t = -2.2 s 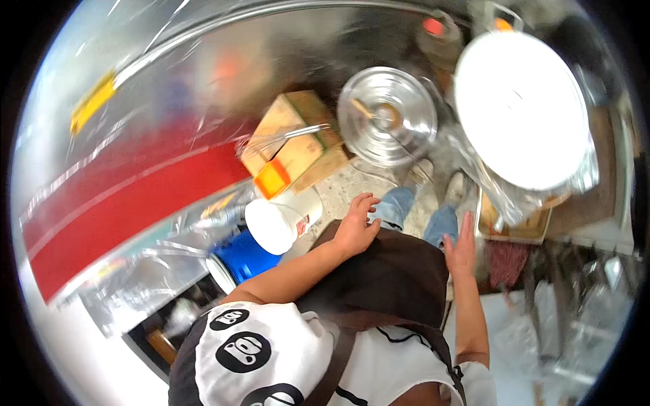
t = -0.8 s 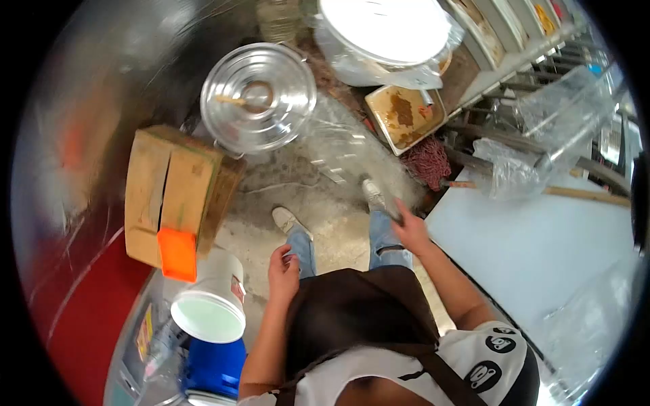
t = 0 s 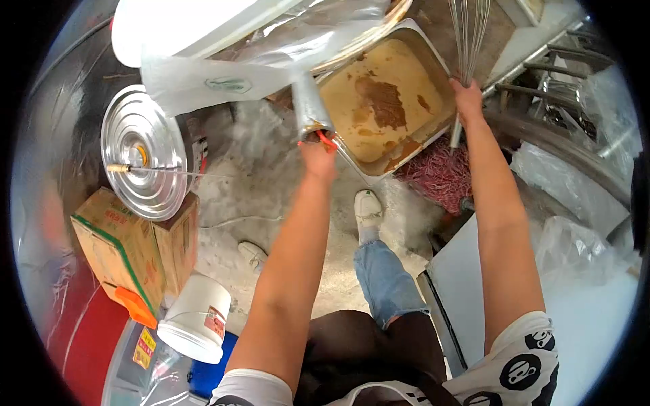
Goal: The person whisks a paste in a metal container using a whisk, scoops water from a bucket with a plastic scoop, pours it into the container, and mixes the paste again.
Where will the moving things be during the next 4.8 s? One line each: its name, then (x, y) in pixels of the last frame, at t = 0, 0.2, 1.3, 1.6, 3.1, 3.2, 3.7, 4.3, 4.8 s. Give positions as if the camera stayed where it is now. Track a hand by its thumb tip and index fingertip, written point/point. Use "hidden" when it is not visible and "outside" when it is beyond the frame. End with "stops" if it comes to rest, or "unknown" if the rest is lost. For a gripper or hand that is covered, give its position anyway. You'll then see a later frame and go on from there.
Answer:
large steel wire whisk: (466, 66) (464, 80) (255, 239) (247, 252) (258, 306) (260, 304) (260, 282) (246, 292) (261, 302)
rectangular steel pan of brown paste: (384, 100) (379, 111) (237, 273) stops
left hand: (330, 132)/(324, 125) (325, 137)/(318, 131) (227, 297)/(225, 293) (229, 301)/(226, 295) (238, 299)/(236, 295) stops
right hand: (455, 79)/(460, 77) (451, 84)/(454, 79) (260, 246)/(262, 234) (251, 256)/(251, 243) (259, 301)/(257, 296) (262, 300)/(260, 294) (259, 277)/(261, 272) (243, 290)/(242, 282) (262, 298)/(260, 293)

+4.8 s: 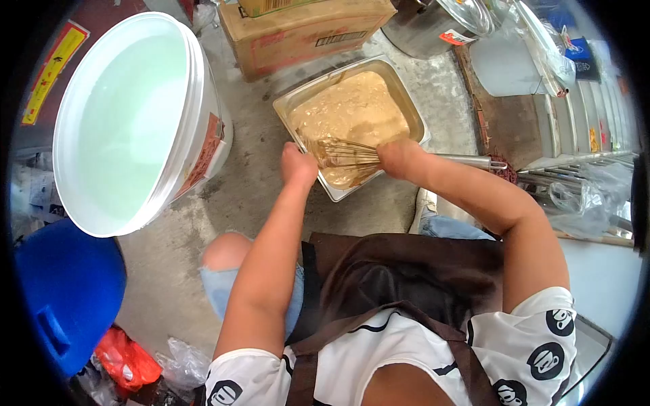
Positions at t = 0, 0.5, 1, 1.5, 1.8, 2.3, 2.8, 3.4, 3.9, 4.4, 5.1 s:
large steel wire whisk: (409, 157) (440, 129) (410, 119) (403, 156) (430, 145) (428, 116) (398, 145) (445, 130) (416, 117) (403, 154) (440, 121)
left hand: (306, 152)/(302, 150) (307, 151)/(299, 150) (312, 151)/(305, 148) (310, 150)/(303, 147) (311, 149)/(298, 138) (313, 148)/(296, 131) (310, 147)/(297, 129) (311, 146)/(290, 126) stops
right hand: (384, 167)/(389, 156) (424, 123)/(424, 121) (381, 120)/(387, 117) (378, 158)/(382, 160) (416, 148)/(417, 148) (407, 113)/(410, 113) (367, 145)/(371, 143) (427, 127)/(428, 128) (393, 116)/(396, 115) (378, 153)/(379, 154) (424, 114)/(426, 115)

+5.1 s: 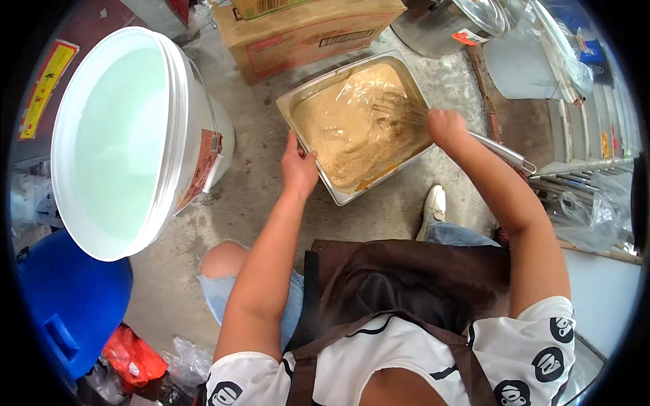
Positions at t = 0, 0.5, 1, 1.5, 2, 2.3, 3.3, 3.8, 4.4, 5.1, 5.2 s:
large steel wire whisk: (452, 130) (407, 149) (428, 160) (452, 123) (410, 145) (418, 169) (414, 141) (427, 162) (438, 124) (427, 170) (438, 156)
right hand: (434, 122)/(436, 122) (373, 147)/(381, 143) (406, 170)/(408, 166) (436, 117)/(436, 117) (380, 145)/(381, 144) (395, 169)/(395, 169) (379, 143)/(386, 138) (410, 166)/(411, 165) (413, 119)/(419, 118) (403, 169)/(405, 168) (423, 156)/(424, 155)

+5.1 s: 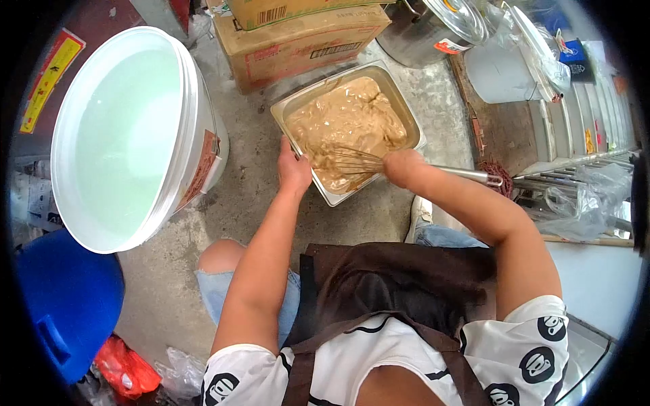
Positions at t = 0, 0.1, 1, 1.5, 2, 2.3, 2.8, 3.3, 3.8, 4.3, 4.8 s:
large steel wire whisk: (412, 170) (422, 157) (391, 159) (433, 146) (404, 140) (402, 163) (436, 137) (398, 143) (421, 152) (411, 132) (405, 170)
right hand: (390, 170)/(392, 169) (408, 157)/(409, 157) (363, 163)/(369, 159) (419, 143)/(422, 144) (376, 144)/(384, 142) (379, 165)/(382, 164) (421, 134)/(423, 136) (369, 144)/(376, 141) (408, 153)/(408, 154) (389, 132)/(394, 130) (381, 174)/(387, 170)

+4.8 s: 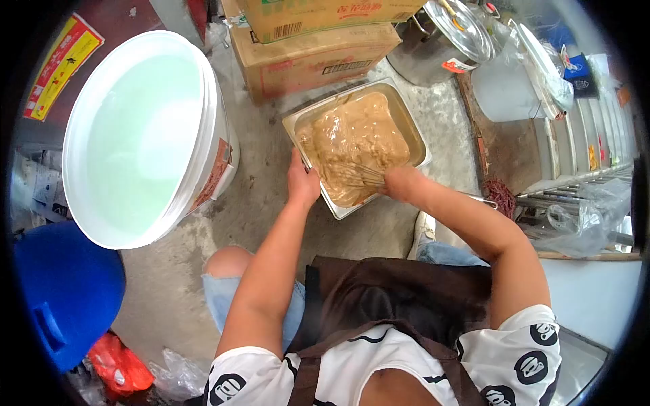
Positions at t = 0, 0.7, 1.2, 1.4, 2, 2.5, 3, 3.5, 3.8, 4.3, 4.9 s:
large steel wire whisk: (410, 187) (440, 150) (401, 157) (392, 175) (439, 154) (400, 197) (398, 208) (415, 173) (399, 183) (412, 184) (426, 144)
right hand: (386, 190)/(393, 187) (423, 153)/(432, 148) (366, 153)/(383, 153) (357, 173)/(372, 171) (428, 158)/(430, 157) (375, 193)/(398, 206) (372, 213)/(384, 211) (400, 177)/(407, 171) (376, 195)/(395, 193) (390, 193)/(400, 189) (414, 144)/(416, 140)

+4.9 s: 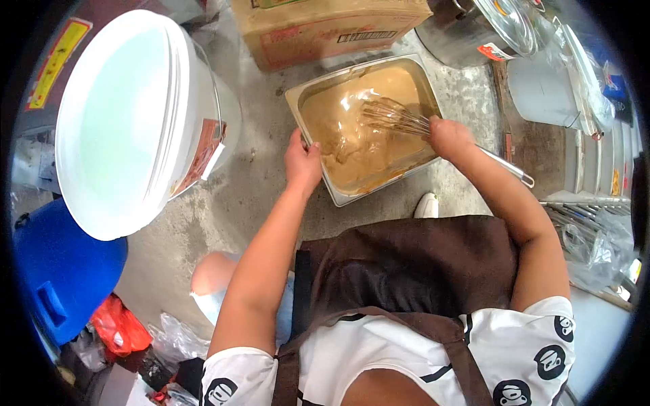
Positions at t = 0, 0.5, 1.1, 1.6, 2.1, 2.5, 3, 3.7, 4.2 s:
large steel wire whisk: (448, 136) (399, 122) (454, 130) (417, 110) (413, 151) (445, 124) (410, 129) (450, 128) (411, 106)
left hand: (316, 143)/(303, 127) (287, 119)/(281, 114) (285, 120)/(280, 120) stops
right hand: (435, 133)/(438, 129) (363, 130)/(377, 119) (438, 133)/(438, 129) (389, 112)/(388, 101) (389, 161)/(389, 153) (430, 127)/(429, 123) (380, 139)/(386, 131) (429, 132)/(432, 128) (380, 127)/(384, 94)

